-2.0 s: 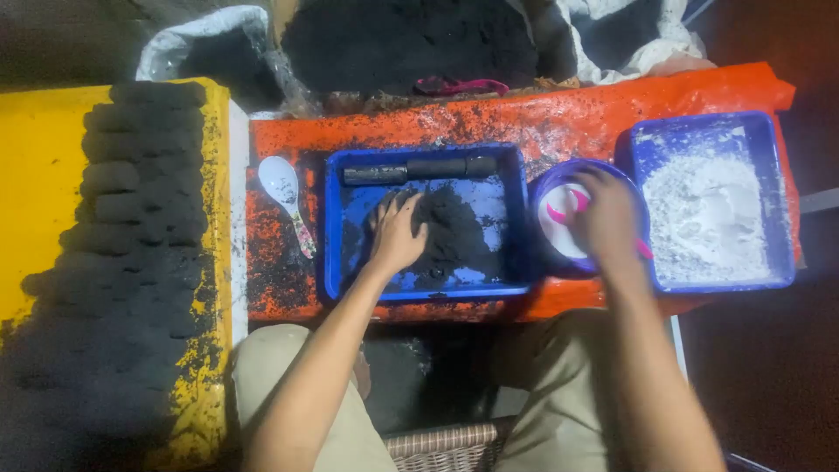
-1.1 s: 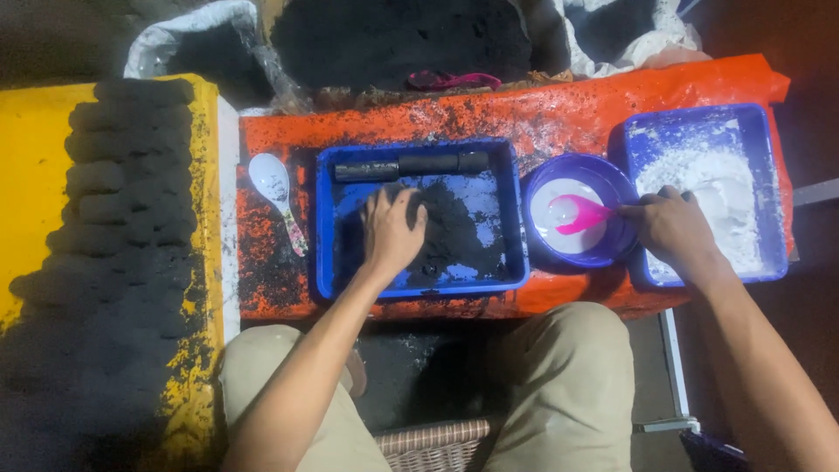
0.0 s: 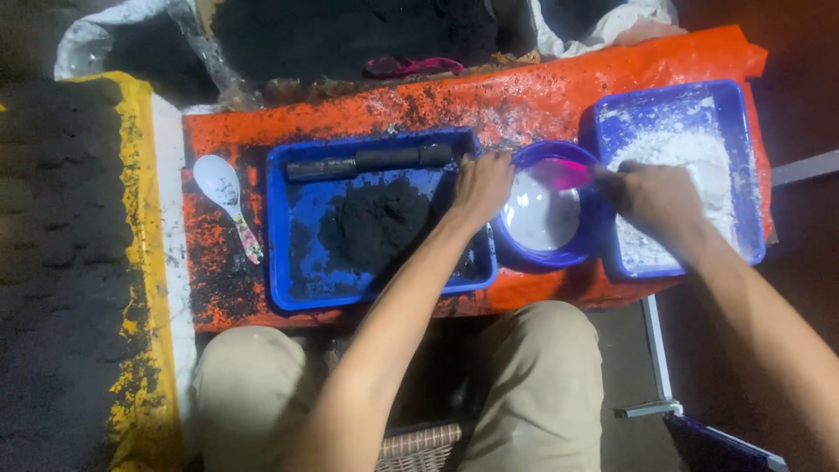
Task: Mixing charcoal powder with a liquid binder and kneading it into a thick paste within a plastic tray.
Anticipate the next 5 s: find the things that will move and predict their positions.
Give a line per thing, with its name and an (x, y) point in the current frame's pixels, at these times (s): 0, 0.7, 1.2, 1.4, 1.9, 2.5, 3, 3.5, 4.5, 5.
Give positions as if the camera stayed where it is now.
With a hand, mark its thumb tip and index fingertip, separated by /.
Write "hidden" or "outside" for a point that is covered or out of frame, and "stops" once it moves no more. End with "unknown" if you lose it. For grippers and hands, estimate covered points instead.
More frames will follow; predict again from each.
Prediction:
pink plastic scoop: (577, 173) (555, 214) (600, 194) (606, 179) (553, 236) (555, 226) (546, 210) (562, 191) (594, 185) (576, 200)
left hand: (515, 167)/(512, 166) (521, 173)/(522, 155) (521, 179)/(522, 159) (519, 180)/(518, 158) (511, 182)/(513, 162) (518, 185)/(521, 165) stops
right hand: (597, 178)/(611, 187) (575, 217)/(568, 203) (640, 195)/(668, 198) (640, 192)/(623, 171) (587, 257)/(572, 229) (586, 236)/(570, 218) (594, 242)/(562, 209) (625, 246)/(580, 190) (629, 220)/(609, 186) (621, 242)/(594, 205)

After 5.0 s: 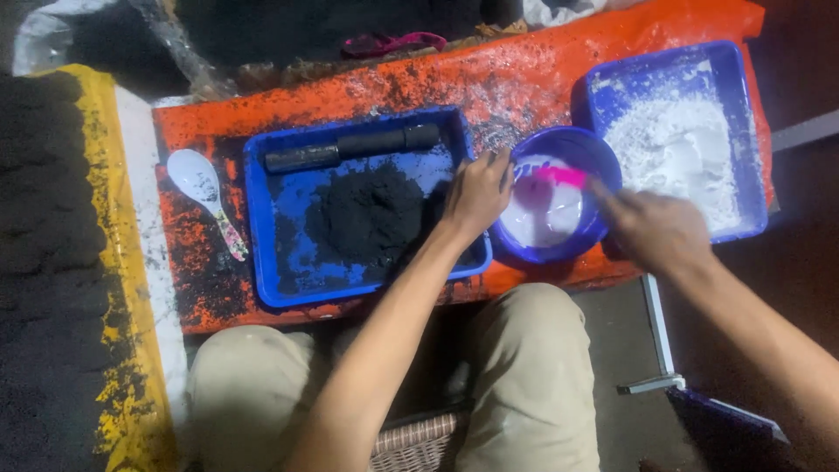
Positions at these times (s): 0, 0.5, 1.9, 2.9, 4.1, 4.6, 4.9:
pink plastic scoop: (572, 177) (571, 181) (545, 216) (559, 203) (390, 201) (376, 205) (424, 185)
left hand: (511, 168)/(512, 146) (515, 170)/(515, 148) (510, 169)/(508, 154) (345, 206)/(342, 202) (272, 220)/(270, 223) (285, 228)/(275, 226) (291, 227)/(280, 218)
right hand: (619, 218)/(590, 181) (634, 217)/(593, 180) (573, 226)/(563, 220) (585, 217)/(574, 207) (411, 228)/(422, 221) (412, 223)/(401, 209) (462, 206)/(451, 190)

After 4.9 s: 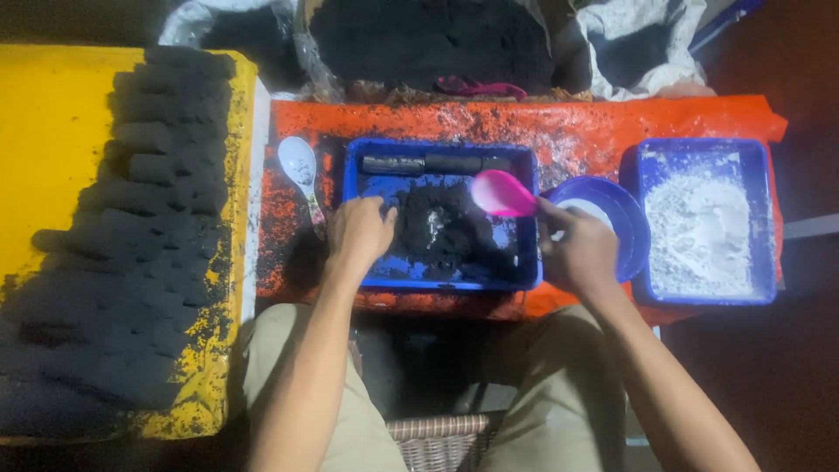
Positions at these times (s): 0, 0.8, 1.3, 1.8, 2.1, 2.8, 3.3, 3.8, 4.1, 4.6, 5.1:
pink plastic scoop: (516, 199) (630, 206) (628, 218) (603, 262) (618, 225) (618, 228) (650, 236) (621, 266) (604, 260) (622, 244) (601, 235)
round purple bowl: (596, 228) (599, 230) (608, 233) (614, 238) (615, 239) (618, 241) (621, 242) (620, 240) (618, 237) (611, 230) (604, 228)
left hand: (395, 213)/(382, 205) (566, 190)/(558, 169) (585, 191)/(580, 191) (592, 197)/(594, 193) (595, 199)/(598, 193) (607, 202)/(605, 198) (606, 203)/(603, 198) (601, 202)/(600, 197) (597, 199)/(595, 195) (589, 188)/(584, 182) (476, 183)/(477, 180)
right hand: (546, 222)/(538, 208) (670, 230)/(641, 206) (664, 261)/(643, 226) (636, 316)/(622, 270) (660, 268)/(639, 248) (659, 272)/(644, 245) (686, 261)/(678, 251) (655, 287)/(639, 281) (633, 269)/(617, 263) (644, 256)/(633, 250) (624, 242)/(614, 240)

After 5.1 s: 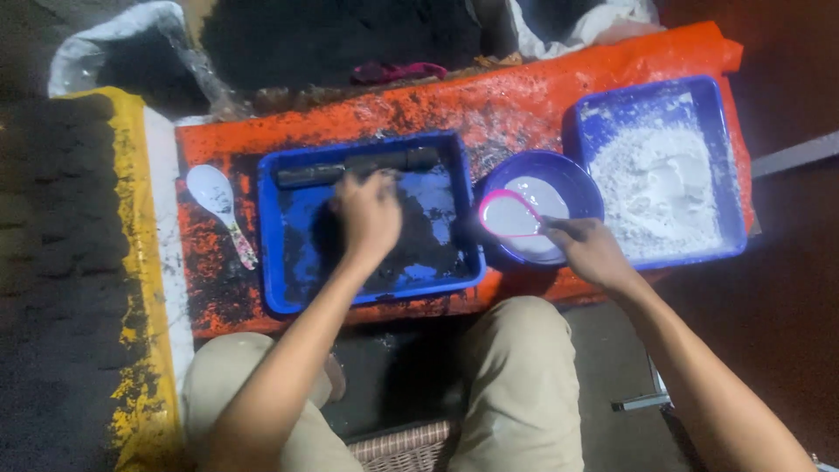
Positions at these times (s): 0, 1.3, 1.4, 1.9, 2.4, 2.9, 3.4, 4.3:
pink plastic scoop: (527, 220) (387, 214) (399, 208) (544, 216) stops
mound of black charcoal mixture: (380, 235) (380, 235) (380, 235) (380, 235) (369, 229) (371, 226) (367, 230) (362, 243)
left hand: (384, 186)/(388, 182) (281, 214)/(282, 215) (286, 216)/(283, 215) (314, 235)/(305, 230) (324, 221)/(308, 207) (342, 223)/(328, 195) (343, 208)/(339, 184) (352, 284)/(347, 201)
right hand: (546, 227)/(542, 223) (420, 233)/(402, 210) (435, 224)/(418, 204) (554, 235)/(558, 222) (377, 221)/(404, 197) (369, 213)/(378, 181) (348, 225)/(357, 176) (358, 290)/(345, 201)

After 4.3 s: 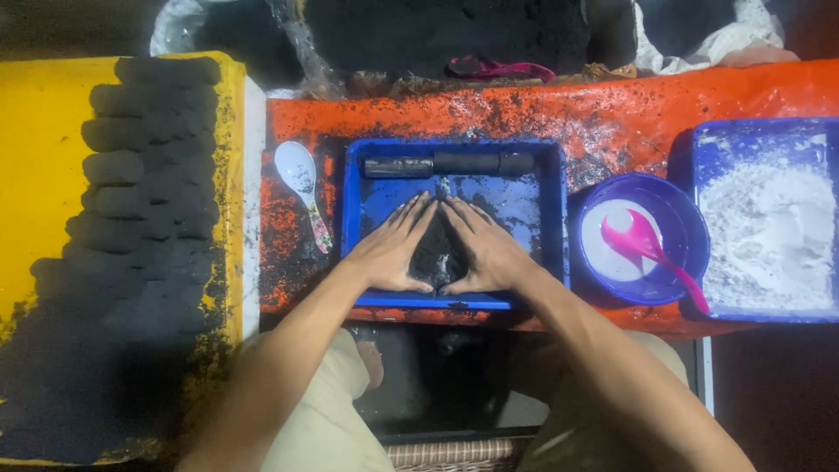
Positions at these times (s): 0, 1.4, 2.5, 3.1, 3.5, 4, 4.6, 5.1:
mound of black charcoal mixture: (439, 246) (442, 252) (455, 241) (452, 231) stops
left hand: (434, 291)/(440, 204) (420, 293)/(444, 224) (423, 245)/(436, 226) (422, 236)/(436, 219) (429, 230)/(438, 222) (420, 229)/(450, 204) (430, 228)/(445, 209) (423, 229)/(439, 216)
right hand: (440, 298)/(440, 204) (458, 273)/(449, 244) (477, 236)/(475, 224) (474, 225)/(468, 212) (477, 223)/(471, 218) (474, 235)/(473, 215) (464, 237)/(459, 231) (475, 213)/(471, 214)

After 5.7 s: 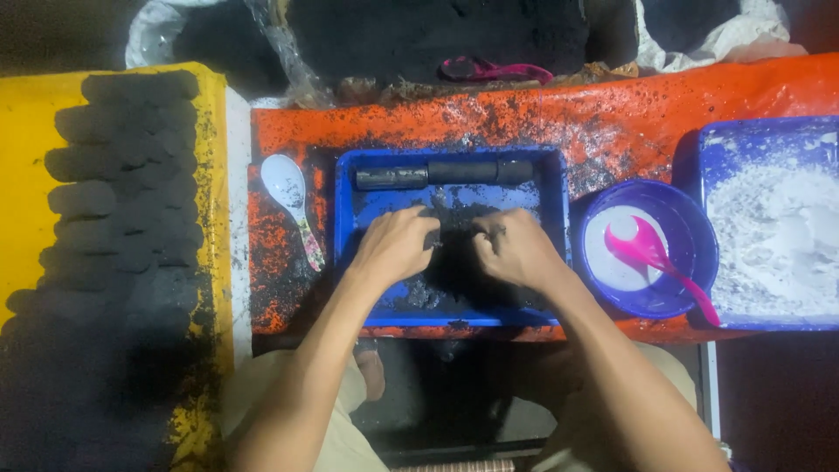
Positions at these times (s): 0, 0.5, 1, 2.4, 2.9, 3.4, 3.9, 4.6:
mound of black charcoal mixture: (455, 252) (452, 250) (454, 261) (435, 274) (437, 262) (443, 257) stops
left hand: (421, 243)/(440, 227) (427, 253)/(432, 212) (442, 268)/(436, 260) (410, 320)/(425, 237) (424, 282)/(431, 235) (414, 243)/(419, 241) (424, 241)/(432, 221) (441, 256)/(437, 208)
right hand: (477, 240)/(494, 253) (466, 247)/(469, 231) (478, 276)/(472, 274) (456, 311)/(442, 232) (456, 270)/(439, 242) (475, 262)/(465, 232) (464, 248)/(464, 204) (444, 245)/(437, 226)

